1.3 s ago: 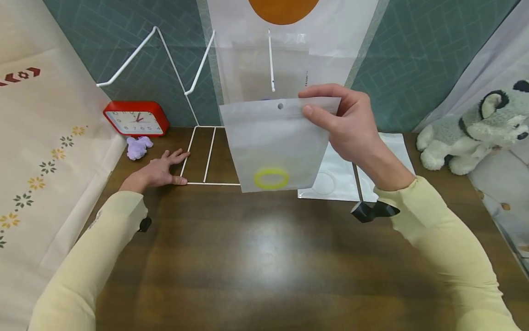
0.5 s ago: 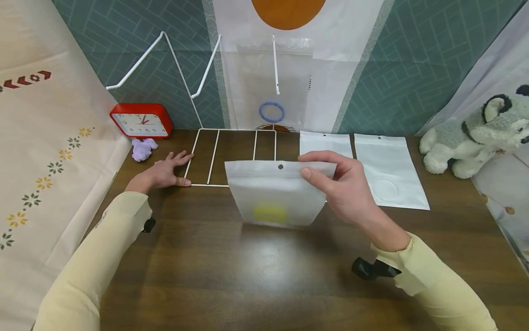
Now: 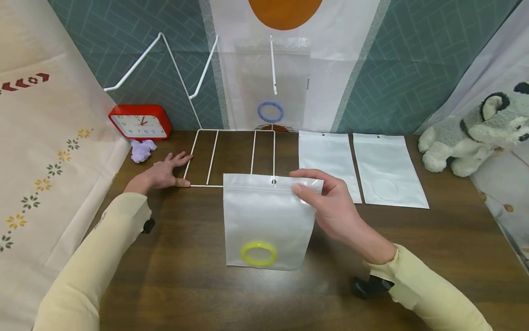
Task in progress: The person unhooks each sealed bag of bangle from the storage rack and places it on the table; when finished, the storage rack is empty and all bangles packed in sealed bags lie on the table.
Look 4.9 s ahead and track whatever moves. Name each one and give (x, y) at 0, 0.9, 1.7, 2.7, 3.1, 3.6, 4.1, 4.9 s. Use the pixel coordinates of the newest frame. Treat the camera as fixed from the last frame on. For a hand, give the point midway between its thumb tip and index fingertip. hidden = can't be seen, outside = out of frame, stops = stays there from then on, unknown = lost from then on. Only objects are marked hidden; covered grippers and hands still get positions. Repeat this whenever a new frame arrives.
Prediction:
sealed bag with yellow bangle: (268, 222) (265, 229) (266, 238) stops
right hand: (289, 182) (276, 180) (274, 189) (273, 192) (272, 192) (274, 192) (293, 154) (316, 78)

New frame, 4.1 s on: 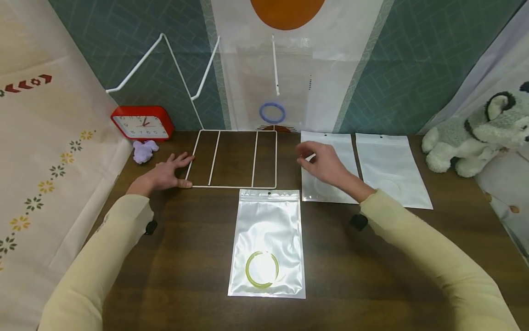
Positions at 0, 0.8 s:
right hand: (295, 155) (318, 78)

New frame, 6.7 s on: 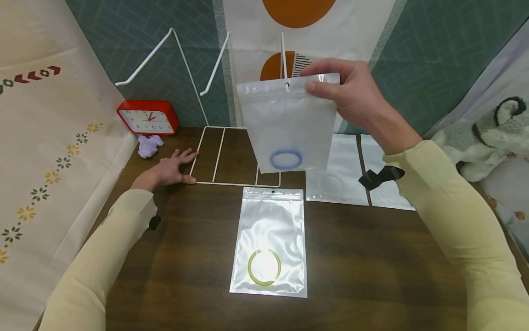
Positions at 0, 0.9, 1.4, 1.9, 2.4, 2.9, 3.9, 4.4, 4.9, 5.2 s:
sealed bag with blue bangle: (288, 125) (281, 147) (230, 180) (193, 200) (166, 243) (187, 246) (194, 240) (195, 239) (194, 244) (195, 243)
right hand: (302, 78) (301, 101) (246, 145) (208, 172) (189, 215) (207, 198) (212, 193) stops

